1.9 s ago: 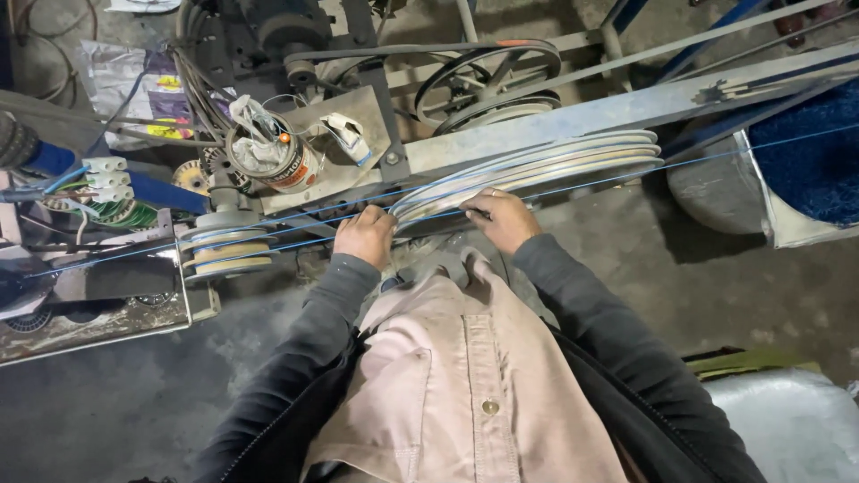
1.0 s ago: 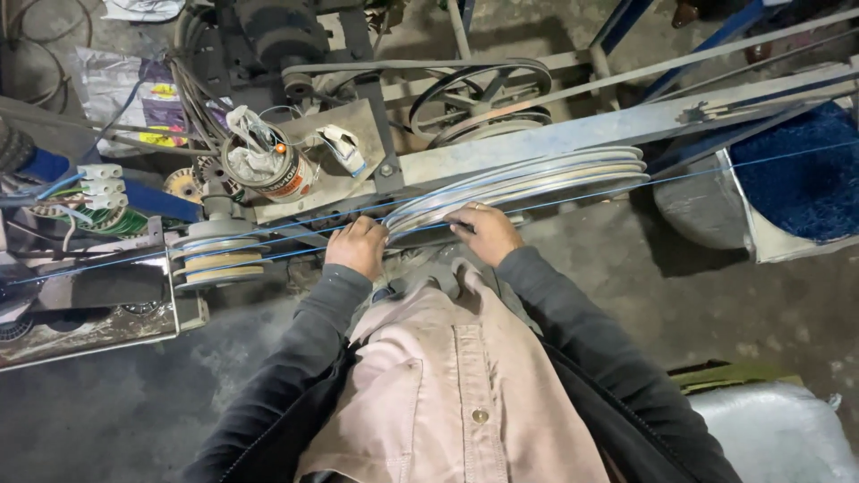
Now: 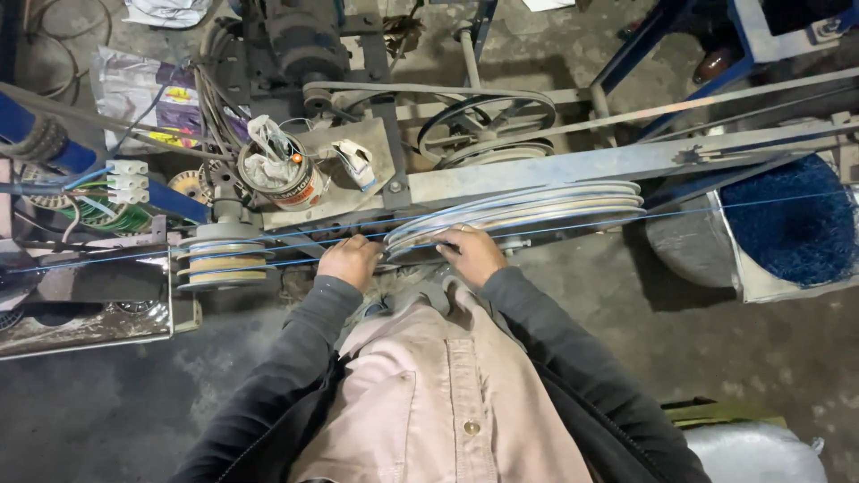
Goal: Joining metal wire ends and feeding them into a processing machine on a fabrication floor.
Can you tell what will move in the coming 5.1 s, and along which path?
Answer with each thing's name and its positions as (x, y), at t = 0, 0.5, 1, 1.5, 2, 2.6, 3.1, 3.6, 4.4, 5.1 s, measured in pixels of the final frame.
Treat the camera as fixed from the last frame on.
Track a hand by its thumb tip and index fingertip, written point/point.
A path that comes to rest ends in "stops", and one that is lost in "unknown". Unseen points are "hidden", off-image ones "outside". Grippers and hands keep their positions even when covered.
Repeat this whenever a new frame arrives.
left hand: (379, 254)/(376, 247) (382, 254)/(376, 247) (384, 254)/(378, 246) (382, 254)/(378, 247) (383, 254)/(377, 248) (382, 254)/(378, 247) (379, 253)/(377, 246) (378, 252)/(373, 245) (341, 252)/(337, 246) (298, 268)/(302, 251)
right hand: (438, 247)/(433, 238) (436, 247)/(431, 239) (435, 248)/(432, 239) (433, 250)/(429, 240) (434, 250)/(429, 241) (427, 251)/(421, 236) (425, 254)/(417, 236) (407, 252)/(401, 240) (357, 250)/(355, 246) (352, 251)/(349, 244)

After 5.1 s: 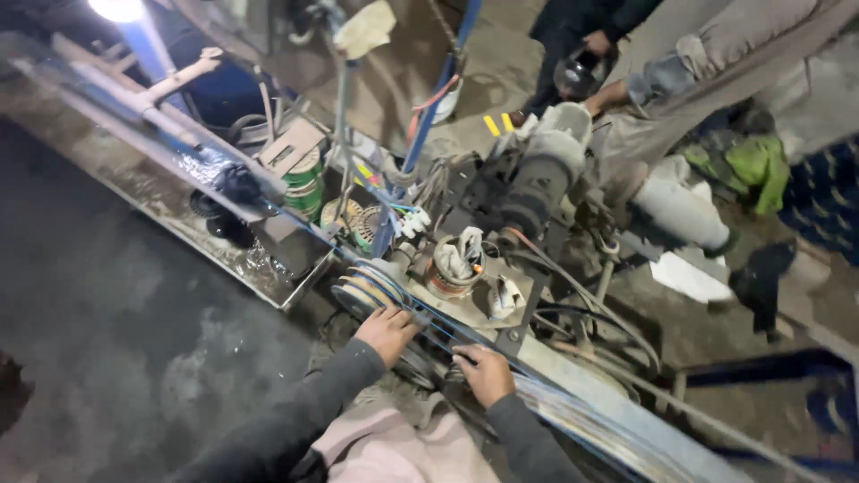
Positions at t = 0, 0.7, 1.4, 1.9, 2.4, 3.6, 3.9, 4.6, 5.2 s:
left hand: (411, 338)/(422, 328) (223, 413)/(224, 408) (17, 430)/(28, 423) (39, 304)/(49, 302) (36, 254)/(46, 255) outside stops
right hand: (457, 359)/(455, 350) (418, 325)/(413, 316) (229, 207)/(227, 203) (190, 148)/(184, 140) (178, 134)/(181, 128) (232, 169)/(244, 164) (233, 169)/(238, 163) (224, 157)/(227, 165) (232, 159)/(240, 158)

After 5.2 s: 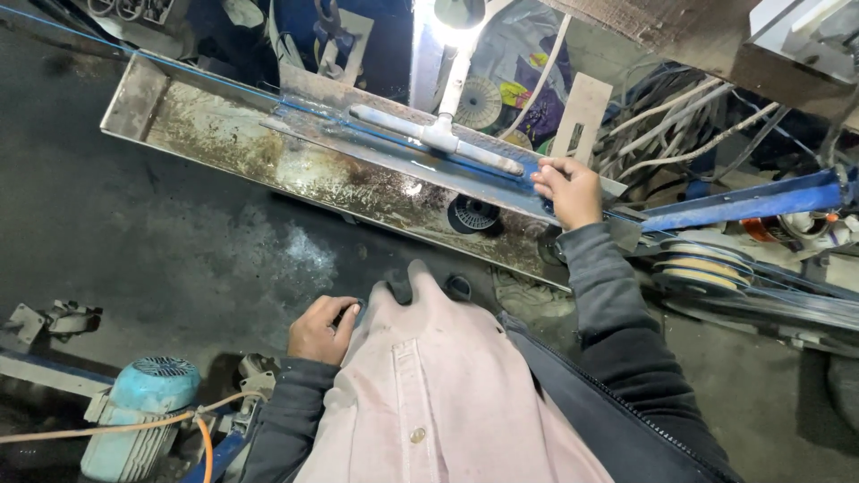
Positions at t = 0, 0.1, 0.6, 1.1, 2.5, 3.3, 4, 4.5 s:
right hand: (542, 168)/(541, 161) (542, 164)/(534, 161) (543, 165)/(538, 159) (558, 163)/(556, 155) (533, 165)/(535, 158) (541, 157)/(540, 150) (521, 177)/(523, 179) (526, 171)/(528, 172)

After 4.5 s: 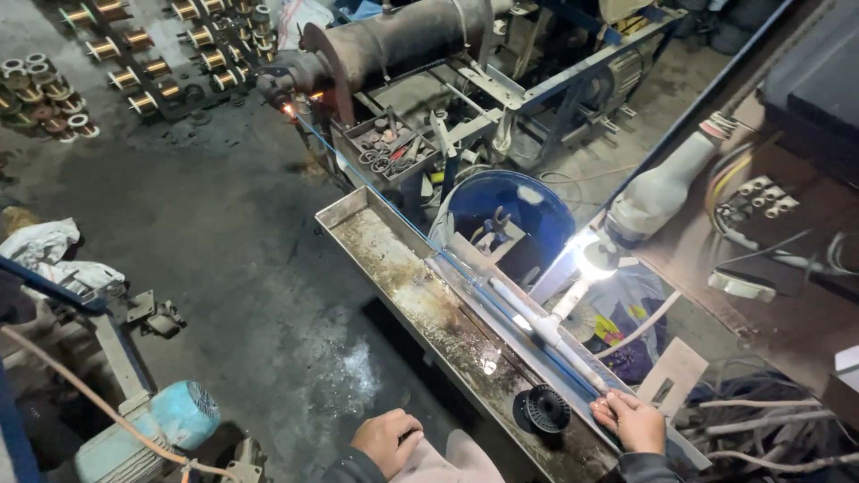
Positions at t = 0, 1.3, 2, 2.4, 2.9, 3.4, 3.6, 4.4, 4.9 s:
left hand: (418, 434)/(420, 433) (463, 248)/(464, 258) (471, 287)/(482, 278) (471, 285)/(476, 279) (488, 285)/(489, 282) (520, 389)/(522, 383) (497, 422)/(491, 429) (235, 415)/(243, 406) (213, 280)/(218, 278)
right hand: (610, 394)/(610, 396) (593, 398)/(593, 385) (607, 412)/(612, 396) (607, 411)/(614, 397) (612, 391)/(611, 382) (525, 432)/(520, 384) (497, 429)/(484, 414) (396, 273)/(391, 271) (400, 168)/(400, 165)

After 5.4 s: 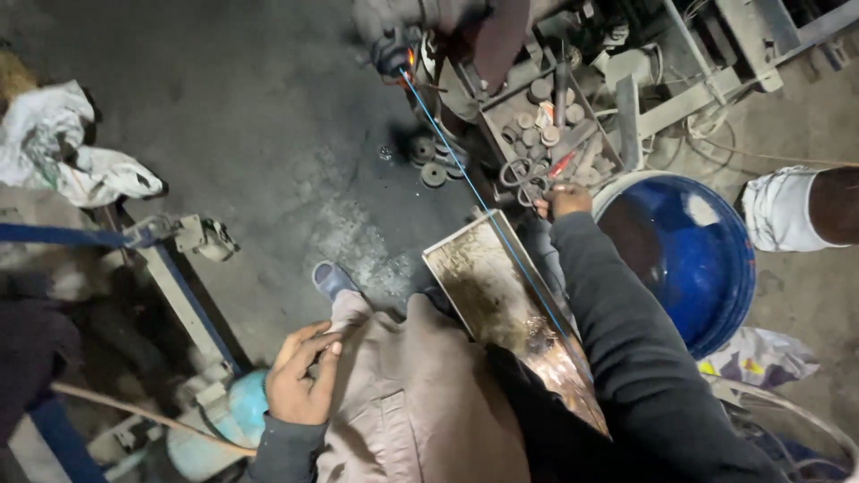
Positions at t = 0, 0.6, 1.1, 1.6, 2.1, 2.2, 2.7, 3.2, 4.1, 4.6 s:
thin metal rod tool: hidden hidden hidden hidden (411, 159) (408, 154) (408, 127) (402, 128) (415, 129) (416, 125)
left hand: (333, 348)/(339, 339) (254, 228)/(265, 228) (295, 215)/(305, 214) (370, 161)/(376, 159) (399, 163)/(405, 161) (402, 163)/(407, 157) (400, 160)/(402, 140) (398, 167)/(398, 146) (367, 194)/(374, 193) (374, 197)/(380, 197)
right hand: (546, 194)/(554, 189) (539, 195)/(554, 188) (548, 188)/(553, 183) (551, 183)/(552, 184) (404, 188)/(408, 183) (401, 173)/(404, 169) (405, 162)/(400, 148) (400, 164)/(398, 152) (420, 154)/(422, 150) (422, 152)/(424, 150)

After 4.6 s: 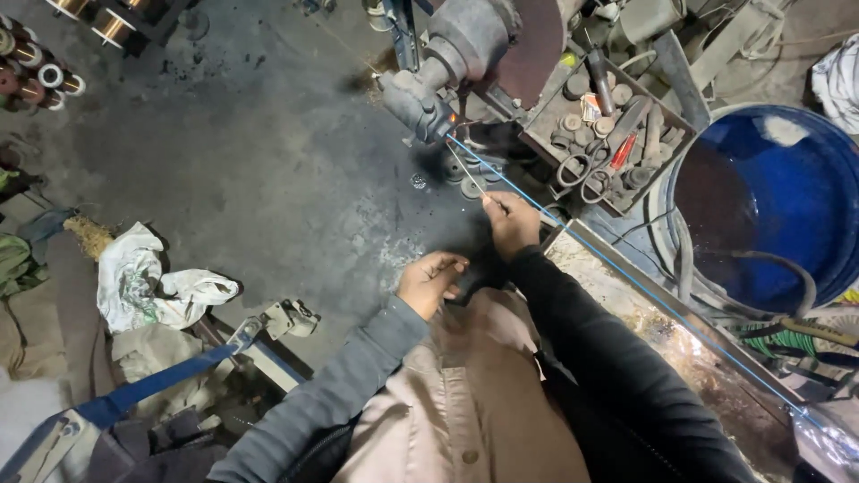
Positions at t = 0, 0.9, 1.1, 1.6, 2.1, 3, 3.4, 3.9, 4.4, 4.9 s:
thin metal rod tool: (468, 174) (464, 175) (451, 177) (415, 180) (421, 172) (480, 132) (511, 112) (473, 129) (476, 126) (477, 136)
left hand: (460, 266)/(465, 262) (451, 276)/(454, 271) (449, 278)/(451, 273) (402, 293)/(410, 285) (392, 301)/(398, 293) (431, 277)/(438, 271) (456, 283)/(462, 277) (479, 284)/(483, 276) stops
right hand: (484, 199)/(483, 195) (474, 200)/(472, 196) (461, 205)/(457, 200) (400, 206)/(400, 202) (409, 189)/(410, 185) (488, 227)/(482, 223) (530, 124)/(531, 117) (506, 150)/(485, 133) (507, 154)/(489, 138) (507, 154)/(491, 142)

